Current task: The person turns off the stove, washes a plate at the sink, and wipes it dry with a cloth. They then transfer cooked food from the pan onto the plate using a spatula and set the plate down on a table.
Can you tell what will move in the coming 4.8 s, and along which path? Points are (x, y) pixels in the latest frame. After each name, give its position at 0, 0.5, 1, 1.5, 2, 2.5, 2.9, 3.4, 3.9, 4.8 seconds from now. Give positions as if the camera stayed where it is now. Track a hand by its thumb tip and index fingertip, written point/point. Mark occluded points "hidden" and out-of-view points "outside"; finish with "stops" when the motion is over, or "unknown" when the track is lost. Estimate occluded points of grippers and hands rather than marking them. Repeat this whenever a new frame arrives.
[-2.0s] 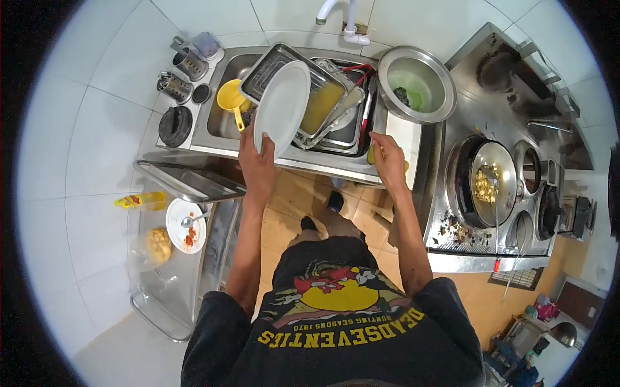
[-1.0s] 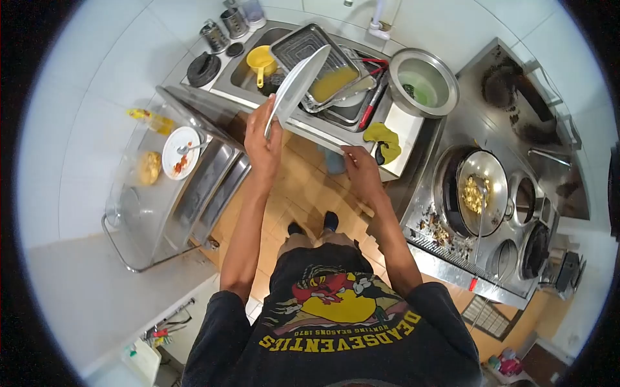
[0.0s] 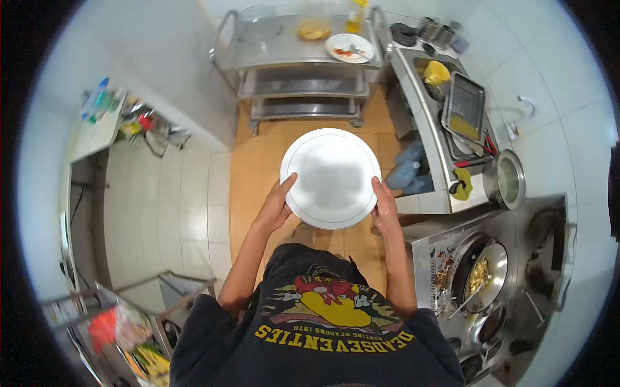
white round plate: (330, 178) (251, 266) (197, 346) (188, 378) outside outside (162, 386) (152, 378) (152, 374) (171, 377)
grey and yellow cloth: hidden hidden hidden (145, 333) (145, 333) (145, 333) (132, 348) (116, 358) (147, 377) (160, 366)
left hand: (294, 175)/(300, 174) (221, 284)/(227, 270) (184, 360)/(189, 347) outside/(191, 386) outside outside outside outside/(154, 382) (149, 382)/(151, 373) (158, 381)/(162, 371)
right hand: (376, 179)/(366, 176) (302, 247)/(297, 248) (224, 328)/(224, 324) (188, 356)/(189, 354) (171, 362)/(170, 361) (140, 335)/(138, 331) (126, 349)/(123, 345) (107, 359)/(107, 354) (145, 380)/(137, 374) (162, 373)/(149, 365)

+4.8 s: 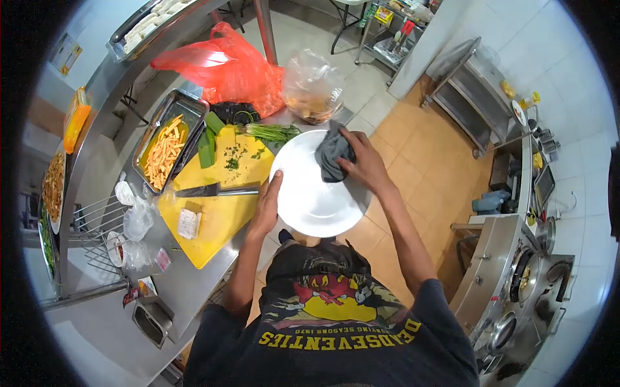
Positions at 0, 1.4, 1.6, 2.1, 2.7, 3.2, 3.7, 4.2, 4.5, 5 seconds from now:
white round plate: (321, 184) (329, 173) (318, 151) (318, 158) (308, 167) (320, 168) (321, 143) (327, 163) (325, 178) (311, 164)
grey and yellow cloth: (334, 153) (359, 151) (355, 162) (357, 158) (326, 177) (309, 191) (338, 175) (378, 159) (324, 130) (338, 177)
left hand: (275, 174)/(281, 173) (300, 172)/(298, 164) (305, 174)/(300, 166) (294, 175)/(295, 168) (265, 179)/(271, 175) (272, 171)/(282, 170) (286, 148)/(305, 139) (275, 158)/(289, 153) (283, 159)/(290, 154) (265, 158)/(274, 153)
right hand: (343, 161)/(344, 131) (365, 151)/(360, 142) (359, 161)/(358, 151) (361, 155)/(359, 146) (329, 204)/(319, 174) (318, 220)/(301, 192) (348, 191)/(339, 166) (372, 158)/(374, 145) (316, 166)/(309, 133) (345, 205)/(326, 179)

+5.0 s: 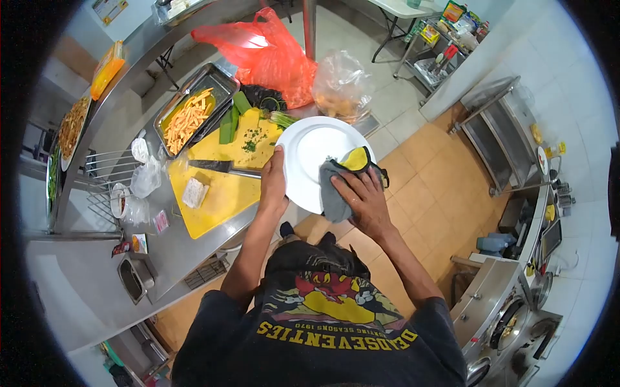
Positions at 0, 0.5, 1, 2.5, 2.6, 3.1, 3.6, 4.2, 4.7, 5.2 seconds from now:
white round plate: (325, 164) (313, 144) (246, 166) (465, 226) (475, 235) (512, 257) (522, 279) (527, 288) (533, 285) (531, 291)
grey and yellow cloth: (347, 181) (347, 179) (308, 123) (351, 124) (351, 124) hidden hidden hidden hidden hidden
long metal spatula: hidden hidden hidden (505, 325) (505, 325) (505, 325) (505, 325) (509, 327) (515, 342) (517, 342)
left hand: (281, 147)/(291, 145) (278, 162)/(280, 155) (217, 164)/(221, 163) (453, 194)/(451, 199) (469, 202)/(465, 208) (519, 230)/(512, 236) (532, 259)/(524, 263) (537, 271)/(529, 274) (543, 269)/(535, 272) (541, 275)/(533, 277)
right hand: (349, 211)/(335, 180) (347, 175)/(347, 170) (316, 124)/(322, 107) (489, 244)/(482, 238) (496, 253)/(490, 248) (517, 282)/(512, 277) (514, 312)/(511, 308) (501, 323)/(503, 330) (507, 349)/(506, 351) (511, 354)/(509, 355)

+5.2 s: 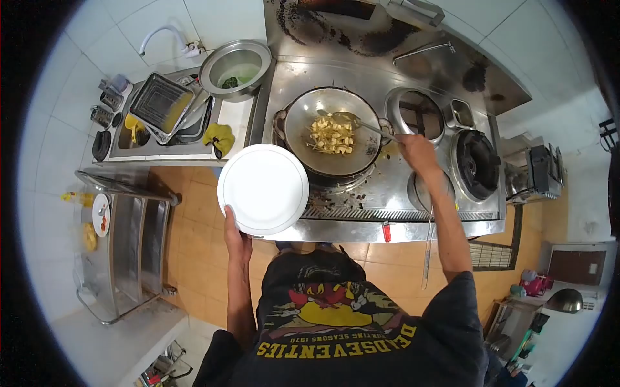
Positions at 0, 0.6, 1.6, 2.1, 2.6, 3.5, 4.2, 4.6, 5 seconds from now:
white round plate: (263, 190) (261, 192) (273, 171) (292, 156) (304, 148) (294, 148) (260, 175) (253, 175) (252, 176)
long metal spatula: (369, 127) (351, 152) (372, 158) (388, 146) (359, 145) (385, 132) (372, 128) (349, 154) (342, 146)
left hand: (226, 208)/(239, 201) (225, 214)/(237, 207) (240, 186)/(250, 181) (259, 167)/(268, 163) (269, 159)/(279, 156) (257, 162)/(269, 159) (227, 199)/(240, 190) (221, 199)/(234, 192) (219, 198)/(232, 192)
right hand: (401, 146)/(404, 144) (374, 166)/(374, 165) (396, 179)/(395, 173) (422, 173)/(421, 167) (407, 172)/(403, 157) (425, 161)/(422, 154) (406, 133)/(406, 130) (373, 167)/(374, 164) (365, 163)/(364, 158)

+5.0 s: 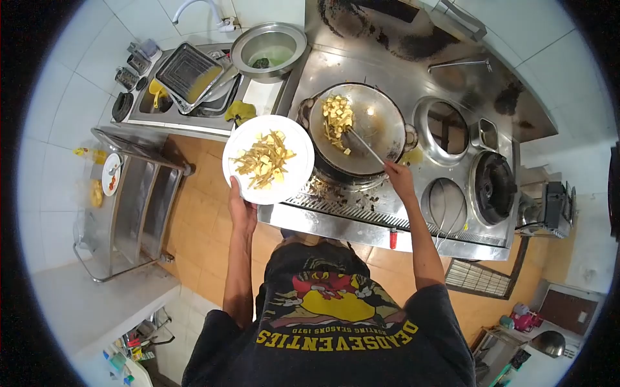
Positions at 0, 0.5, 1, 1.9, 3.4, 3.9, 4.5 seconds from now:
white round plate: (268, 160) (293, 151) (325, 141) (317, 140) (271, 164) (274, 162) (276, 160)
long metal spatula: (364, 145) (401, 154) (392, 153) (382, 142) (374, 127) (386, 114) (376, 143)
left hand: (231, 176)/(246, 172) (257, 163)/(270, 159) (286, 147)/(299, 147) (277, 149)/(291, 148) (234, 185)/(249, 179) (236, 182)/(251, 176) (237, 179)/(253, 172)
right hand: (385, 166)/(385, 160) (426, 182)/(425, 177) (432, 186)/(432, 176) (429, 191)/(425, 173) (395, 133)/(395, 134) (411, 129)/(411, 126) (407, 149)/(408, 145)

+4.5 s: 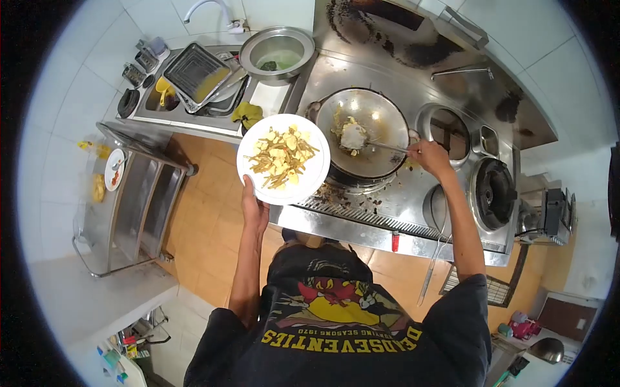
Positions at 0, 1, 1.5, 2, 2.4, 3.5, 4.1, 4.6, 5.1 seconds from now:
white round plate: (284, 160) (282, 159) (283, 159) (304, 149) (315, 146) hidden (311, 151) (281, 170) (282, 166)
long metal spatula: (382, 146) (371, 149) (381, 145) (405, 155) (382, 158) (391, 151) (420, 153) (387, 117) (376, 136)
left hand: (245, 176)/(260, 171) (245, 174)/(257, 169) (247, 172)/(259, 169) (265, 158)/(279, 156) (275, 153)/(289, 151) unknown
right hand: (411, 152)/(412, 149) (394, 169)/(395, 166) (400, 168)/(400, 164) (444, 189)/(444, 179) (429, 195)/(428, 179) (441, 200)/(439, 182) (446, 178)/(446, 171) (415, 127)/(415, 125) (405, 145)/(404, 144)

